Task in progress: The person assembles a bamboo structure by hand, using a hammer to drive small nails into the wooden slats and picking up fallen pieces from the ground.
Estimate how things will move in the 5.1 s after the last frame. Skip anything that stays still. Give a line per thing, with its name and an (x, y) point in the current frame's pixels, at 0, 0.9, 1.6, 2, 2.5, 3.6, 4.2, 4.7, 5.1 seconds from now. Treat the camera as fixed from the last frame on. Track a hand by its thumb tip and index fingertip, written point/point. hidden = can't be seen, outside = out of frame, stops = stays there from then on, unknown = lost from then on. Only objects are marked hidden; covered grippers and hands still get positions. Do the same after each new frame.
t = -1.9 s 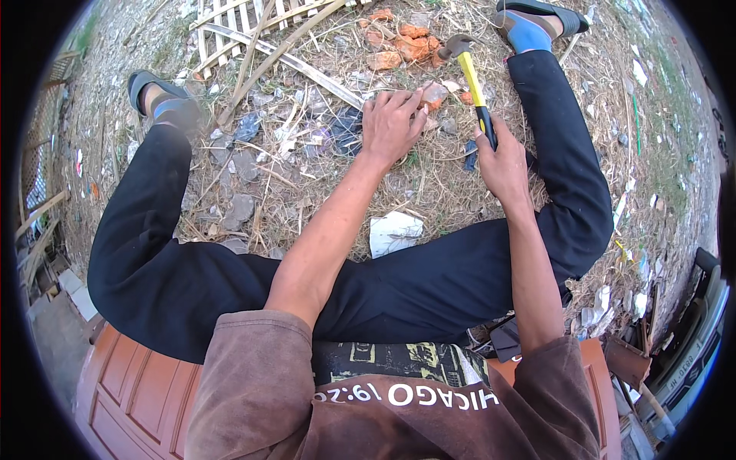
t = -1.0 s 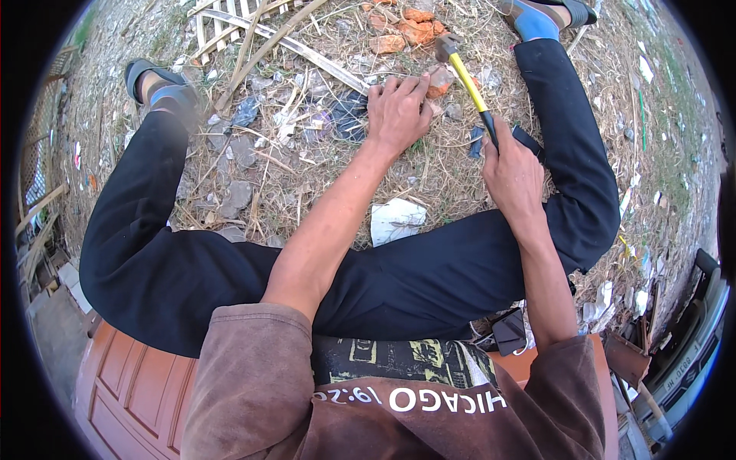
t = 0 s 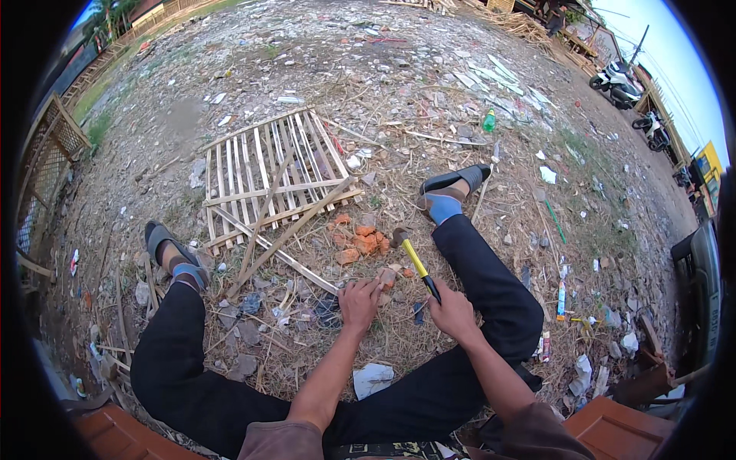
yellow and black claw hammer: (417, 262) (389, 190) (367, 186) (378, 183) (383, 198) (400, 207) stops
left hand: (380, 287)/(378, 279) (376, 293)/(376, 285) (303, 247)/(308, 237) (237, 252)/(244, 244) (219, 272)/(221, 266) (262, 282)/(269, 246) (257, 278)/(258, 245) (259, 270)/(258, 242) (258, 265)/(260, 240)
right hand: (431, 299)/(435, 283) (427, 220)/(426, 208) (396, 198)/(396, 190) (406, 193)/(407, 187) (417, 196)/(412, 187) (419, 216)/(414, 202) stops

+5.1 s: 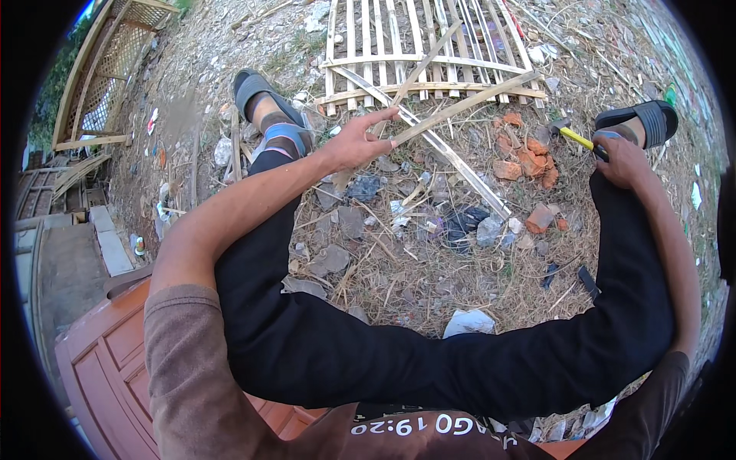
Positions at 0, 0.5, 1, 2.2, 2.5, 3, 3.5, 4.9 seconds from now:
yellow and black claw hammer: (578, 139) (577, 139) (579, 139) (590, 152) stops
frame of joined bamboo slats: (409, 85) (407, 87) (407, 60) (450, 21) (475, 35) (534, 64) (506, 72) (502, 89)
grey-faced brick chunk: (539, 219) (539, 219) (539, 219) (538, 184) (539, 184) (551, 187) stops
left hand: (388, 142)/(397, 109) (384, 133)/(373, 92) (385, 137)/(362, 85) (467, 56)/(441, 16) (485, 82)/(461, 38) (541, 128)/(534, 89) (542, 142)/(531, 102) (543, 166)/(542, 157)
right hand: (599, 162)/(598, 144) (602, 170)/(598, 138) (598, 170)/(594, 148) (523, 191)/(544, 182) (518, 206)/(539, 186) (518, 202)/(521, 191) (540, 185)/(541, 182) (528, 193)/(536, 193)

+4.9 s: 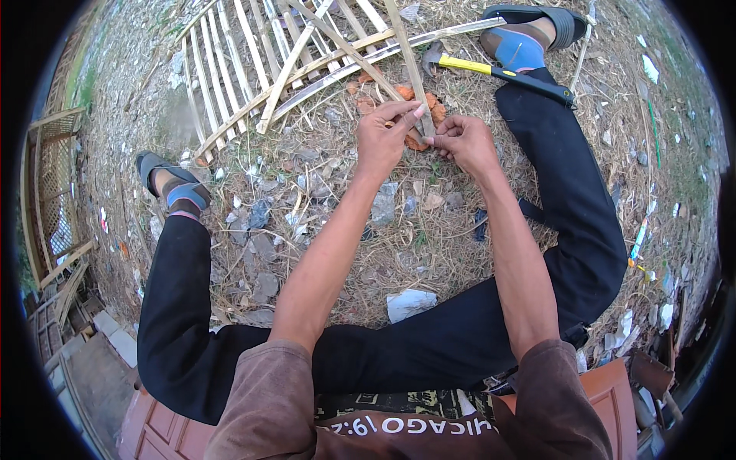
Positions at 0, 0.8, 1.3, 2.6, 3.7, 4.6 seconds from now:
yellow and black claw hammer: (480, 68) (480, 68) (480, 68) (489, 170) (480, 171) (503, 162)
left hand: (420, 111)/(416, 100) (429, 125)/(430, 116) (439, 128)/(443, 116) (432, 132)/(432, 124) (436, 135)/(432, 127) (437, 135)/(433, 128)
right hand: (426, 143)/(436, 138) (431, 141)/(439, 137) (442, 142)/(449, 130) (497, 220)/(503, 221) (487, 224)/(494, 224) (490, 224)/(499, 226)

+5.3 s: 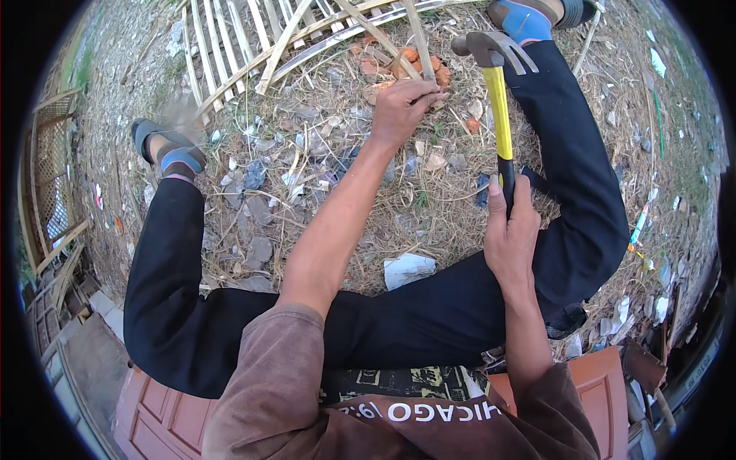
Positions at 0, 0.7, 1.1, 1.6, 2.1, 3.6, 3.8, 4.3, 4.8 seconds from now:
yellow and black claw hammer: (500, 121) (502, 120) (490, 138) (484, 141) (484, 139) (476, 127) (477, 130) (470, 128) (470, 43)
left hand: (438, 95)/(436, 87) (439, 100)/(438, 90) (441, 103)/(437, 87) (446, 112)/(440, 90) (435, 88)/(433, 81) (439, 95)/(436, 89) stops
right hand: (490, 185)/(497, 187) (493, 183)/(500, 189) (487, 192)/(493, 199) (484, 194)/(488, 198) (483, 193)/(486, 195) (479, 189)/(487, 190) (479, 188)/(488, 190) (470, 184)/(478, 186) (449, 103)/(463, 96)

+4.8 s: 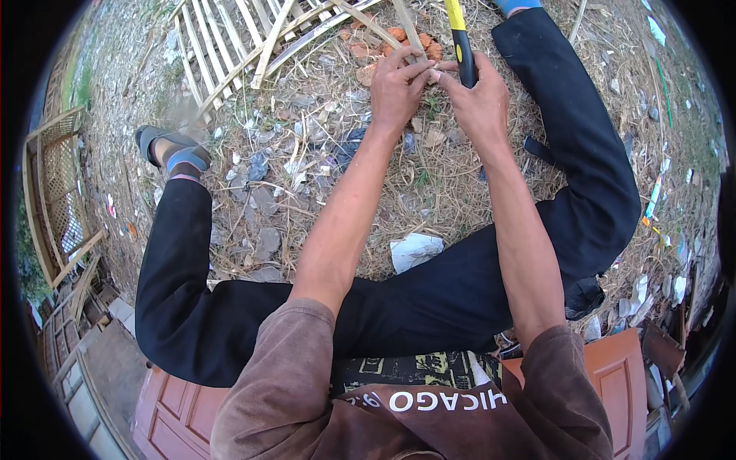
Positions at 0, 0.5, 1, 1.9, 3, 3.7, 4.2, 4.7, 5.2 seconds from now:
yellow and black claw hammer: (455, 16) (458, 2) (438, 8) (484, 89) (501, 74) (525, 62) (482, 84) (484, 105) (546, 183)
frame of joined bamboo slats: (354, 14) (345, 10) (349, 13) (351, 13) (358, 17) (362, 20) (373, 27) (351, 9) outside
left hand: (431, 74)/(431, 64) (432, 75)/(421, 52) (424, 74)/(419, 60) (426, 65)/(421, 57) (430, 67)/(425, 62) (424, 68)/(425, 62) (428, 67)/(422, 60) (429, 64)/(423, 57) (438, 62)/(433, 55)
right hand: (440, 77)/(455, 69) (440, 63)/(453, 59) (422, 63)/(434, 61) (495, 147)/(502, 148) (490, 142)/(499, 150) (510, 134)/(511, 147) (486, 147)/(495, 154) (490, 163)/(496, 168) (519, 252)/(515, 263)

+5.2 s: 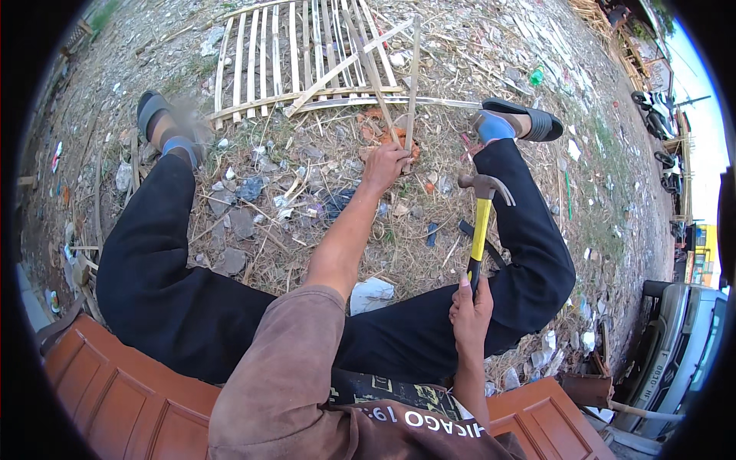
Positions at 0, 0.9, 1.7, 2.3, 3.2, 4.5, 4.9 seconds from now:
yellow and black claw hammer: (481, 232) (435, 228) (455, 216) (447, 213) (438, 184) (453, 184) (430, 190)
frame of joined bamboo slats: (370, 69) (348, 65) (357, 72) (361, 78) (365, 93) (335, 98) (341, 98)
right hand: (464, 277)/(459, 288) (428, 275)/(424, 284) (446, 253)/(444, 265) (441, 251)/(438, 260) (427, 224)/(432, 226) (432, 222)/(435, 229) (421, 224)/(424, 232)

